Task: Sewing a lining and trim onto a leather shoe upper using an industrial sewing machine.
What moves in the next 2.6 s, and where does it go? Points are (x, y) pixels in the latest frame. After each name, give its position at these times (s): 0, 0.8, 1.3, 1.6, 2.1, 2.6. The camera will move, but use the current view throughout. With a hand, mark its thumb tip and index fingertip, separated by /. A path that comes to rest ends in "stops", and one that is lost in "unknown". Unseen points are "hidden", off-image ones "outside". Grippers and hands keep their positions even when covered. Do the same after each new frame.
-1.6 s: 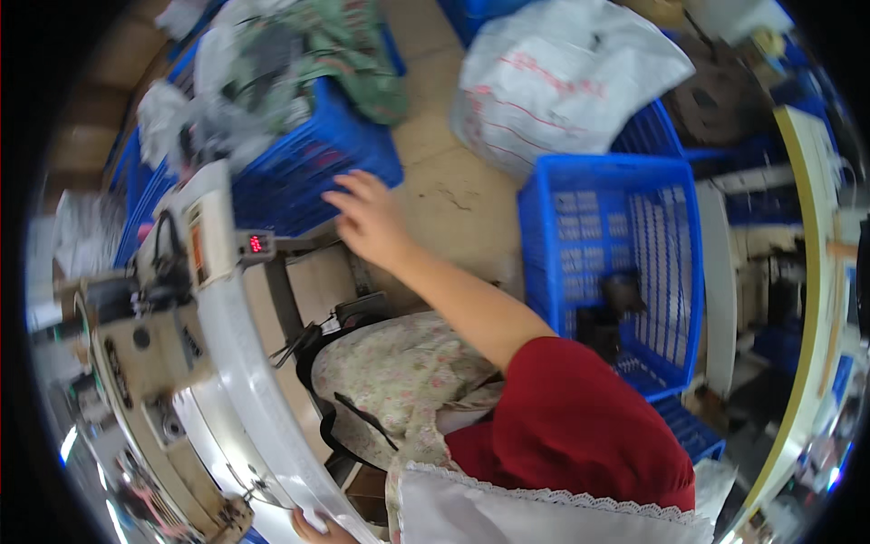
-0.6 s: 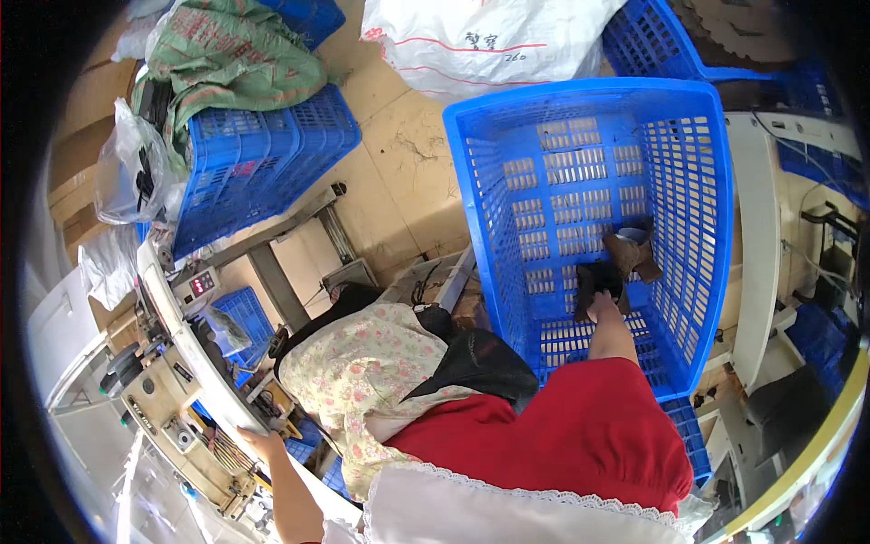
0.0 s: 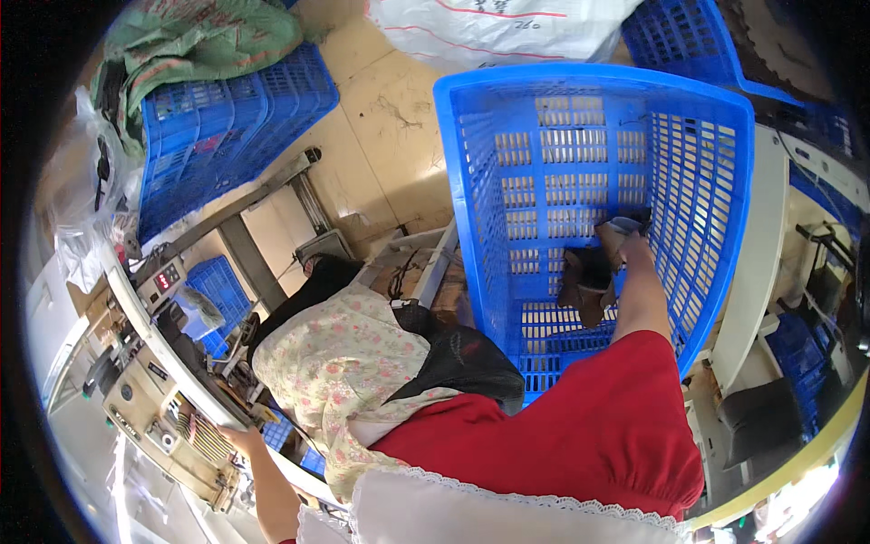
brown leather shoe upper: (620, 237) (558, 182) (556, 283) (575, 272) stops
brown leather shoe upper: (586, 280) (586, 280) (586, 280) (622, 272) (613, 273) (610, 270)
right hand: (627, 242)/(633, 233) (601, 181)/(610, 173) (582, 290)/(581, 286) (608, 279)/(613, 276) (618, 274)/(618, 274) (607, 279)/(613, 274)

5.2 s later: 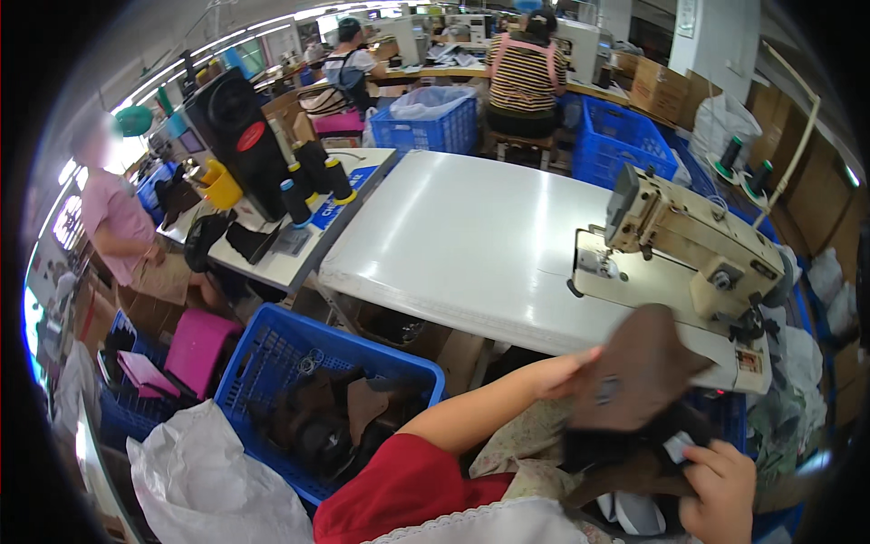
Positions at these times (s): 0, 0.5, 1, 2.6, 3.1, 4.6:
brown leather shoe upper: (636, 381) (400, 229) (432, 160) (447, 167) stops
brown leather shoe upper: (628, 487) (534, 366) (582, 361) (610, 366) (596, 375) (614, 405)
left hand: (594, 341)/(619, 352) (355, 231)/(397, 224) (443, 181)/(423, 172) (573, 344)/(573, 323) (570, 308)/(584, 319) (586, 380)/(602, 348)
right hand: (692, 490)/(689, 471) (607, 385)/(606, 376) (640, 379)/(635, 367) (665, 360)/(656, 345) (649, 400)/(643, 355) (618, 405)/(622, 381)

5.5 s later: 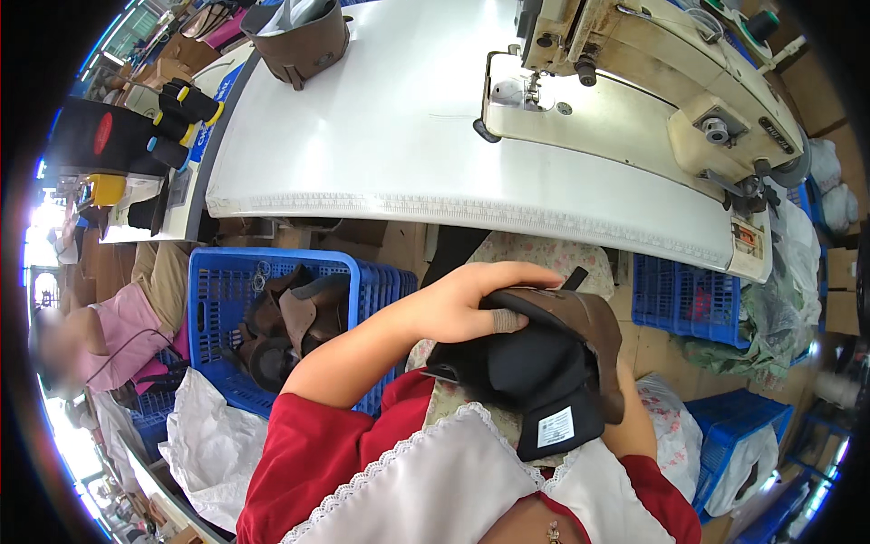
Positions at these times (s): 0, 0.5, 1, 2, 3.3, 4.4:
brown leather shoe upper: (541, 360) (533, 357) (525, 357) (480, 247) (486, 202) (475, 254)
curved dark gray trim strip: hidden hidden hidden hidden (716, 273) (581, 199)
left hand: (516, 320)/(552, 277) (516, 313)/(558, 288) (519, 307)/(553, 293) (468, 188)/(472, 164) (478, 187)/(469, 150) (463, 210)/(492, 168)
right hand: (559, 299)/(539, 283) (561, 307)/(540, 296) (556, 311)/(534, 302) (755, 199)/(761, 208) (704, 307)/(709, 283) (554, 256)/(564, 218)

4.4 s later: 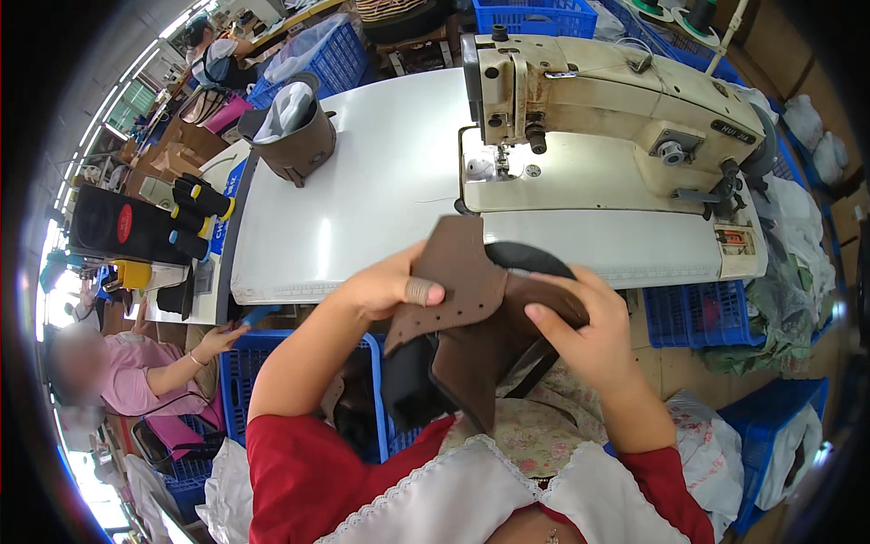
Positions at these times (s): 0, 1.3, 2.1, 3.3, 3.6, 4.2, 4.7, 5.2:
brown leather shoe upper: (462, 326) (471, 265) (467, 265) (460, 259) (469, 258) (466, 245) stops
curved dark gray trim strip: (544, 264) (563, 218) (545, 233) (530, 233) (559, 227) (546, 277) (543, 274) (557, 265)
left hand: (442, 297)/(473, 246) (492, 218)/(480, 207) (486, 213)/(470, 208) (481, 211)/(463, 200) (489, 204)/(467, 199) (483, 199)/(461, 197) (486, 198)/(462, 194) (484, 193)/(459, 190)
right hand: (527, 317)/(532, 283) (563, 244)/(562, 217) (545, 249)/(551, 220) (534, 228)/(540, 209) (556, 216)/(560, 201) (537, 208)/(541, 204) (527, 212)/(536, 203) (531, 199)/(541, 194)

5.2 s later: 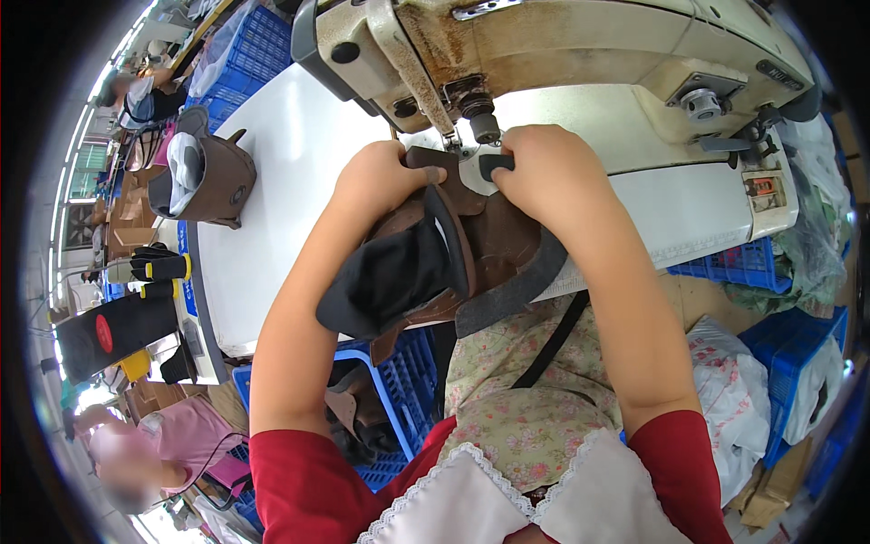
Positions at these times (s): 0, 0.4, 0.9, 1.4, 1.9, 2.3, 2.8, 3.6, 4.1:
curved dark gray trim strip: (548, 258) (527, 278) (539, 270) (550, 265) (542, 263) (537, 243) (543, 234) (540, 233) (534, 237)
left hand: (439, 177)/(409, 176) (438, 180)/(412, 184) (441, 179)/(418, 180) (441, 178)/(421, 176) (437, 170)/(417, 170) (433, 159)/(418, 160) (433, 151)/(420, 148) unknown
right hand: (500, 177)/(513, 164) (498, 187)/(501, 182) (498, 190)/(490, 173) (500, 192)/(493, 173) (493, 178)/(482, 160) (495, 170)/(487, 158) (489, 159)/(483, 143) (490, 158)/(494, 135) (491, 156)/(496, 139)

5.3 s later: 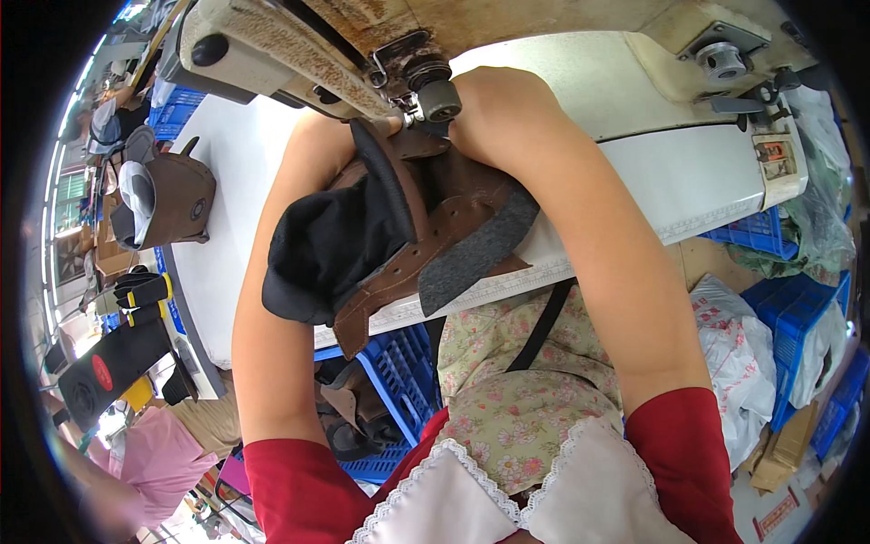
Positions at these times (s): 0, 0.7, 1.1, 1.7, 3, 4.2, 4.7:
brown leather shoe upper: (387, 234) (389, 234) (389, 233) (392, 230) (385, 201) (346, 174) (342, 175)
curved dark gray trim strip: (517, 212) (511, 219) (506, 223) (513, 221) (498, 206) (465, 191) (424, 131)
right hand: (463, 121)/(460, 113) (461, 121)/(463, 115) (458, 131)/(464, 125) (456, 128)/(466, 122) (455, 121)/(458, 121) (462, 177)/(459, 132) (477, 135)/(482, 137)

